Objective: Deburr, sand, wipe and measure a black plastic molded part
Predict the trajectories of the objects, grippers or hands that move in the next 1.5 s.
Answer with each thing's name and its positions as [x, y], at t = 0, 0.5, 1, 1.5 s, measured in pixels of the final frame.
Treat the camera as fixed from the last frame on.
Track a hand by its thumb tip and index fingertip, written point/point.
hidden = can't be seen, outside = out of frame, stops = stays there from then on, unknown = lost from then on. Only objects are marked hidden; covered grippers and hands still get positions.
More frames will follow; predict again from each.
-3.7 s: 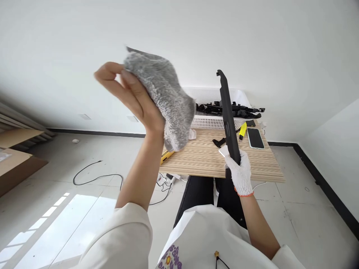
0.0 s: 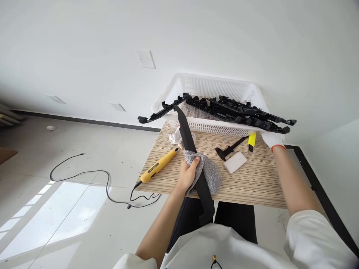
long black plastic molded part: [192, 158] [195, 150] [202, 151] [203, 149]
gray wiping cloth: [205, 172] [208, 166] [216, 169] [210, 167]
left hand: [199, 156]/[198, 164] [190, 151]/[195, 147] [202, 157]/[201, 169] [206, 160]/[204, 157]
right hand: [263, 125]/[269, 127] [215, 188]/[214, 190] [215, 186]/[215, 200] [224, 191]/[217, 198]

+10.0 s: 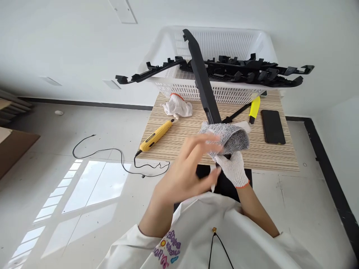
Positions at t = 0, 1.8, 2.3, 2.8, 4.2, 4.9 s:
long black plastic molded part: hidden [207, 113] [203, 104] [205, 107] [198, 101] [217, 104]
gray wiping cloth: [225, 138] hidden [209, 128] [216, 145] [216, 145] [216, 142]

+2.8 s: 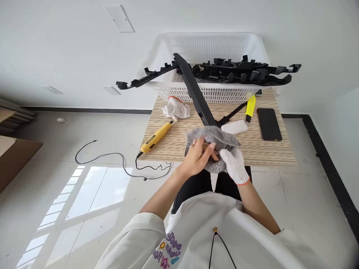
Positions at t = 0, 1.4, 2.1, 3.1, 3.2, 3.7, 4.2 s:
long black plastic molded part: [202, 108] [195, 103] [213, 105] [197, 96] [190, 91] [233, 63] [213, 58]
gray wiping cloth: [213, 144] [213, 144] [213, 141] [190, 144] [186, 140] [203, 155] [213, 168]
left hand: [213, 145]/[218, 137] [215, 150]/[215, 144] [210, 162]/[214, 148] [182, 159]/[187, 154] [180, 155]/[185, 155] [195, 175]/[199, 169] [223, 178]/[225, 169]
right hand: [220, 149]/[217, 141] [215, 155]/[212, 153] [203, 165]/[208, 157] [195, 101]/[191, 107] [187, 100]/[186, 107] [222, 83]/[212, 87] [190, 118]/[198, 96]

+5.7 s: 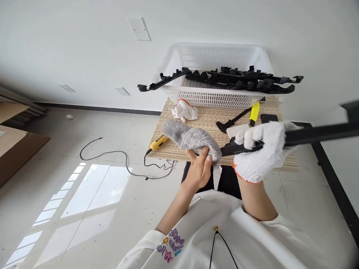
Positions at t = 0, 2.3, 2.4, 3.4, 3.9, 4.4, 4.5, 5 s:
long black plastic molded part: hidden [202, 106] [204, 104] [224, 112] [236, 93] [232, 102] [219, 114] [194, 118]
left hand: [211, 157]/[211, 147] [204, 164]/[202, 161] [204, 165]/[202, 162] [220, 169]/[213, 171] [206, 154]/[202, 156] [215, 162]/[214, 158] [217, 165]/[215, 161] [205, 152]/[205, 148]

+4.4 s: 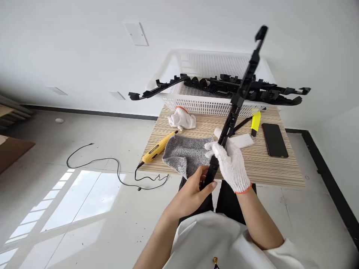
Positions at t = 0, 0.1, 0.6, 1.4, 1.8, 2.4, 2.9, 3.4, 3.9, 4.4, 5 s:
long black plastic molded part: [234, 112] [220, 125] [192, 128] stops
black caliper: [240, 125] [240, 125] [240, 125] [222, 121] [230, 115] [216, 125] [215, 128] [244, 127] [235, 133] [225, 130] [213, 113]
left hand: [215, 180]/[214, 173] [218, 185]/[216, 178] [204, 167]/[203, 161] stops
right hand: [215, 142]/[210, 136] [216, 140]/[206, 141] [241, 131]/[237, 128] [225, 124]/[225, 123] [230, 123]/[228, 113] [220, 129]/[218, 133] [218, 134]/[214, 128] [255, 118]/[228, 131] [245, 126]/[223, 131] [233, 127]/[226, 127] [218, 108]/[215, 118]

